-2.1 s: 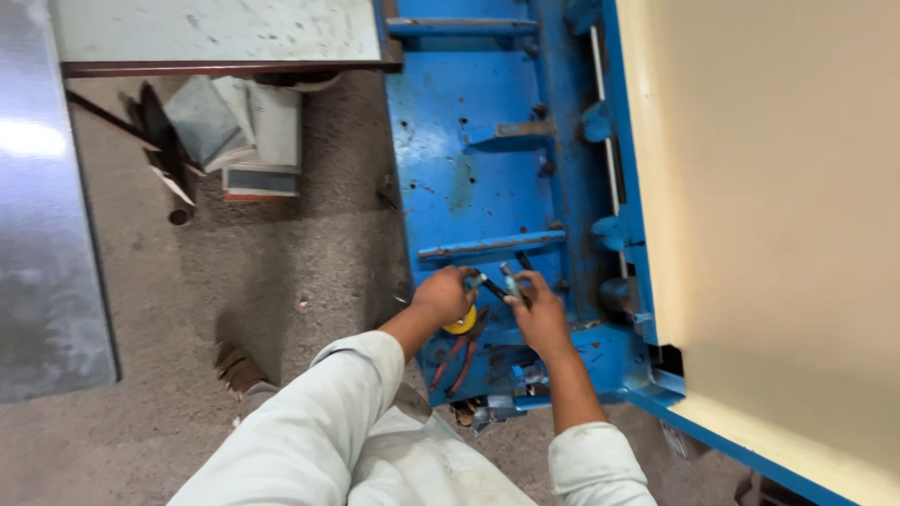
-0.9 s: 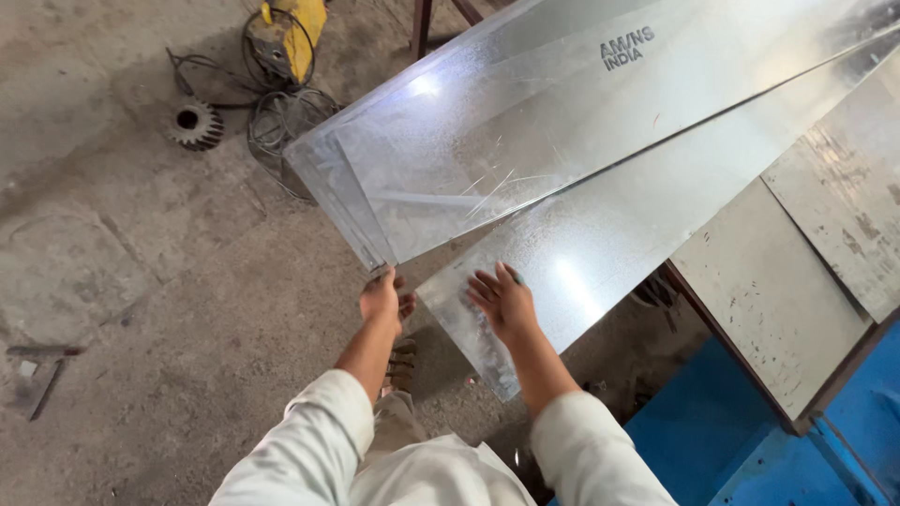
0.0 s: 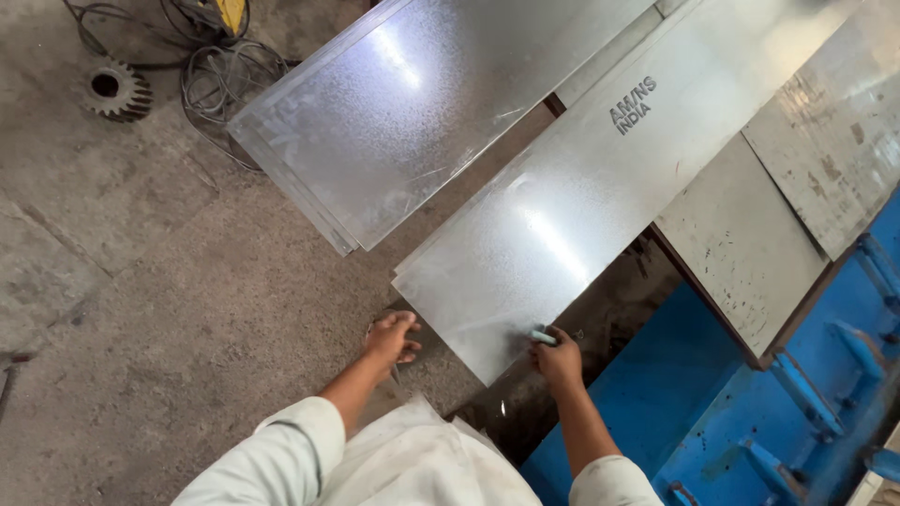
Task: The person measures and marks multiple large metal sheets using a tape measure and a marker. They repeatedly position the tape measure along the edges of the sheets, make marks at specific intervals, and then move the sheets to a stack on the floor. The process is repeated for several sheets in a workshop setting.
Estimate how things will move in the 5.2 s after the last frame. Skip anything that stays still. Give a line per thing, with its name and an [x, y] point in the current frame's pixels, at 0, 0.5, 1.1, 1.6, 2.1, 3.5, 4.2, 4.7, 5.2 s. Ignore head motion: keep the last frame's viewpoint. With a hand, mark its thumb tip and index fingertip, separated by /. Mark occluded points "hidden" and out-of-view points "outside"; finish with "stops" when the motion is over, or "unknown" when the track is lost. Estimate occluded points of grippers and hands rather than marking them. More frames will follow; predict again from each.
light blue marker: [543, 337] [554, 373] outside outside [642, 438] [554, 414] [546, 396] [556, 367] [523, 360]
yellow tape measure: outside outside outside outside [588, 445] [538, 428] [526, 411] [522, 396] [529, 400]
long metal sheet, upright logo: [633, 148] [630, 177] [503, 219] [541, 199] [631, 166] stops
left hand: [410, 317]/[412, 317] [426, 316]/[424, 325] [377, 299]/[375, 292] [407, 296]/[384, 293] [597, 443]/[590, 402] [411, 276]/[407, 284] [501, 377]/[495, 371] [493, 369]/[493, 366] [495, 370]/[497, 364]
right hand: [538, 336]/[545, 326] [543, 364]/[544, 371] [645, 493]/outside outside [627, 436]/[610, 420] [532, 416]/[542, 408] [525, 392]/[534, 394] [537, 365]/[530, 358] [504, 366]/[503, 361]

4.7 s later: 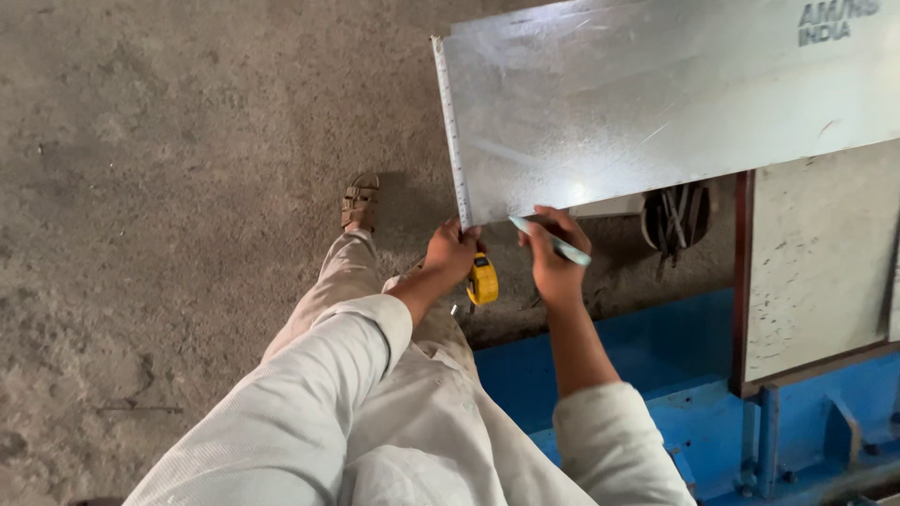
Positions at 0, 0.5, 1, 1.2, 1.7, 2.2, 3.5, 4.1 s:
light blue marker: [553, 242] [522, 221] [519, 222] [515, 222] [532, 225] [602, 265] [545, 254] [550, 249]
yellow tape measure: [482, 280] [488, 282] [489, 282] [487, 281] [484, 280] [446, 260] [455, 191] [463, 189]
long metal sheet, upright logo: [689, 91] [689, 91] [689, 91] [689, 91] [689, 91] [689, 91] [806, 52] [803, 63]
left hand: [477, 229]/[478, 230] [481, 226]/[485, 226] [483, 226]/[486, 221] [481, 226]/[485, 222] [479, 227]/[482, 222] [440, 204]/[450, 213] [494, 171]/[487, 178] [500, 171]/[490, 173]
right hand: [537, 226]/[533, 218] [500, 215]/[502, 210] [499, 214]/[499, 210] [495, 216]/[497, 211] [519, 210]/[524, 208] [591, 248]/[596, 239] [539, 237]/[542, 240] [543, 236]/[542, 239]

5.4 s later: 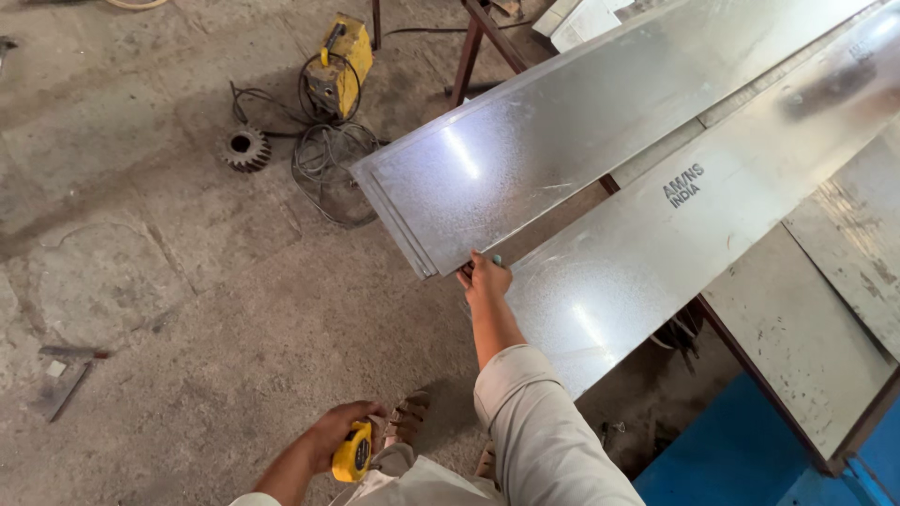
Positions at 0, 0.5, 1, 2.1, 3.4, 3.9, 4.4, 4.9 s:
light blue marker: [495, 260] [493, 259] [509, 272] [577, 425] [557, 410] [557, 424] [566, 432] [524, 425]
yellow tape measure: [353, 451] [356, 464] [355, 465] [462, 408] [472, 380] [463, 390] [455, 447] [499, 451]
long plain metal sheet: [605, 112] [618, 110] [626, 119] [699, 243] [678, 240] [681, 249] [685, 269] [576, 324]
left hand: [378, 404]/[387, 419] [374, 415]/[383, 426] [371, 414]/[380, 424] [488, 371]/[484, 380] [486, 340]/[480, 352] [483, 348]/[475, 361] [462, 417]/[467, 418] [505, 412]/[508, 414]
right hand: [473, 251]/[476, 258] [471, 251]/[473, 258] [486, 264]/[489, 268] [560, 412]/[574, 416] [541, 400]/[553, 403] [539, 411]/[554, 417] [538, 419]/[552, 422] [501, 426]/[512, 421]

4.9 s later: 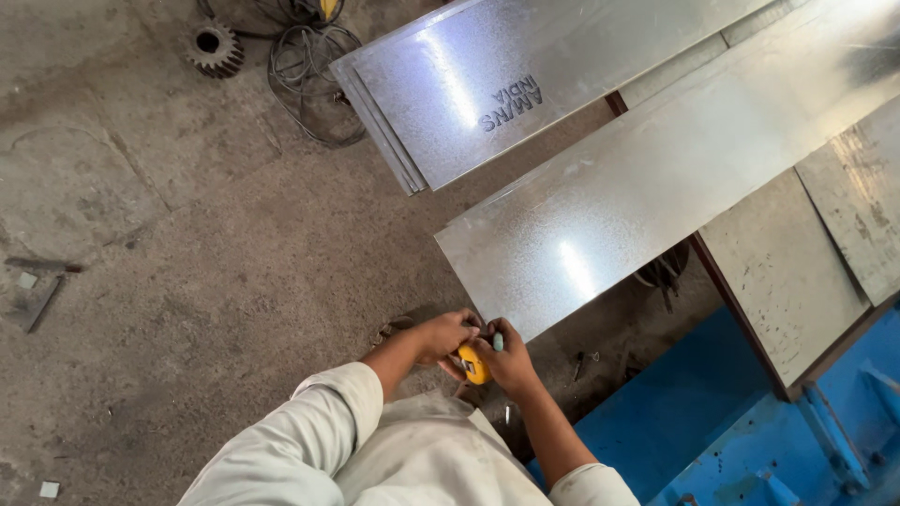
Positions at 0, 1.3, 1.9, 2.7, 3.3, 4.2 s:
light blue marker: [498, 340] [527, 369] [572, 328] [518, 310] [514, 311] [594, 294]
yellow tape measure: [471, 364] [516, 391] [523, 375] [520, 381] [519, 381] [502, 381]
left hand: [479, 328]/[482, 331] [475, 310]/[469, 320] [487, 326]/[487, 322] [490, 326]/[486, 316] [490, 327]/[489, 317] [472, 322]/[474, 320]
right hand: [475, 340]/[486, 337] [508, 367]/[513, 368] [548, 314]/[540, 316] [499, 311]/[496, 305] [496, 313]/[493, 305] [579, 279]/[575, 274]

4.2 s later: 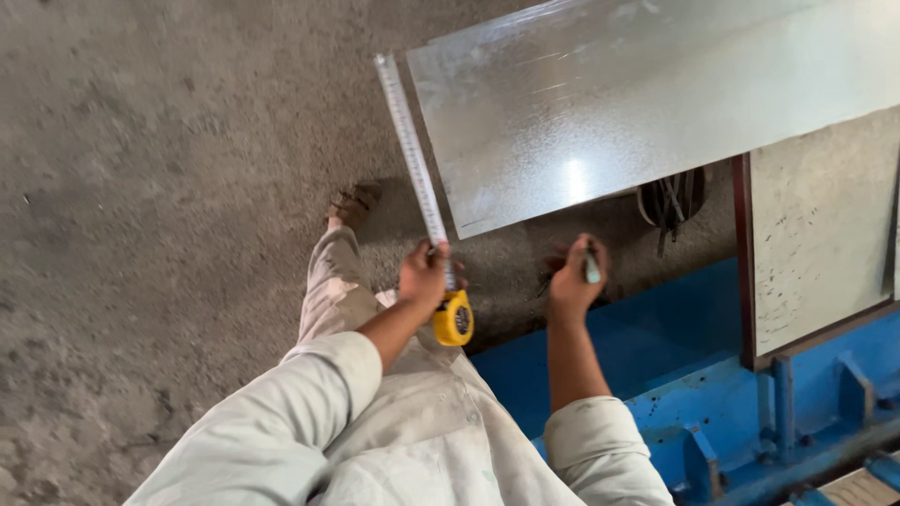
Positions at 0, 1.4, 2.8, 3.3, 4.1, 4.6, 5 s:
light blue marker: [591, 264] [561, 249] [507, 97] [511, 96] [453, 14] [474, 76] [489, 252]
yellow tape measure: [453, 319] [440, 215] [315, 179] [321, 178] [311, 193] [287, 190] [323, 174]
long plain metal sheet: [661, 91] [754, 47] [783, 51] [783, 51] [783, 51] [783, 51] hidden
long metal sheet, inverted logo near end: outside outside outside outside outside outside [785, 93]
left hand: [444, 245]/[448, 245] [474, 204]/[462, 210] [335, 153]/[343, 149] [345, 153]/[351, 150] [333, 179]/[336, 170] [303, 170]/[312, 163] [349, 162]/[357, 155]
right hand: [581, 242]/[579, 236] [551, 240]/[567, 240] [482, 77]/[504, 91] [491, 70]/[518, 94] [430, 34]/[458, 3] [466, 87]/[484, 55] [481, 265]/[501, 231]

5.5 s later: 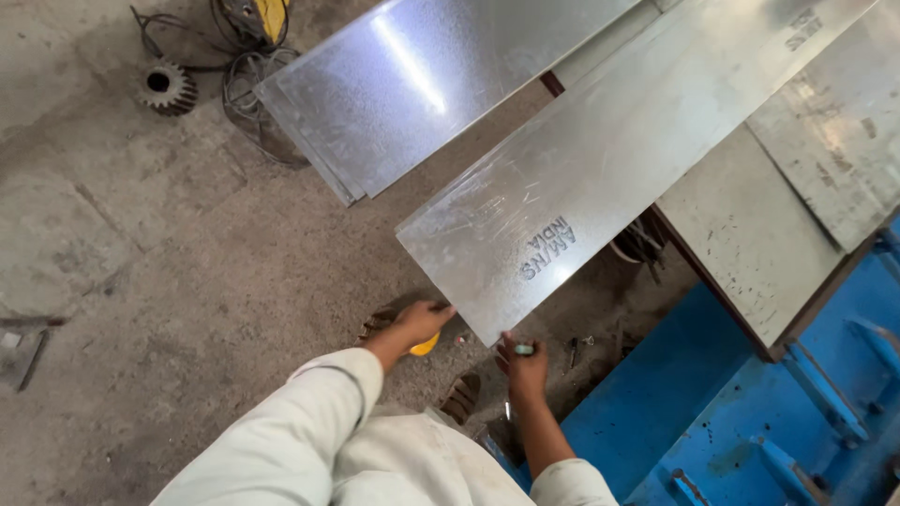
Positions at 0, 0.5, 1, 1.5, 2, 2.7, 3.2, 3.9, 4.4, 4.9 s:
light blue marker: [522, 349] [525, 345] [534, 349] [496, 341] [530, 352] [546, 381] [531, 390] [556, 355] [550, 316] [551, 305]
yellow tape measure: [423, 342] [435, 338] [421, 349] [480, 358] [512, 372] [535, 400] [523, 403] [526, 403] [533, 405] [537, 403]
long metal sheet, inverted logo near end: [640, 141] [607, 158] [653, 147] [661, 180] [529, 207] stops
left hand: [450, 310]/[436, 308] [453, 305]/[446, 313] [437, 326]/[428, 323] [470, 319]/[478, 338] [461, 307]/[464, 294] [399, 257]/[382, 249] [497, 354]/[486, 351] [481, 347]/[491, 359] [488, 348]/[498, 359] [491, 347]/[502, 359]
right hand: [507, 339]/[523, 342] [502, 334]/[517, 335] [510, 342]/[523, 344] [478, 337]/[484, 331] [506, 353]/[515, 358] [525, 386]/[538, 379] [509, 395]/[523, 383] [528, 349]/[536, 351] [524, 305]/[522, 309] [528, 292]/[516, 294]

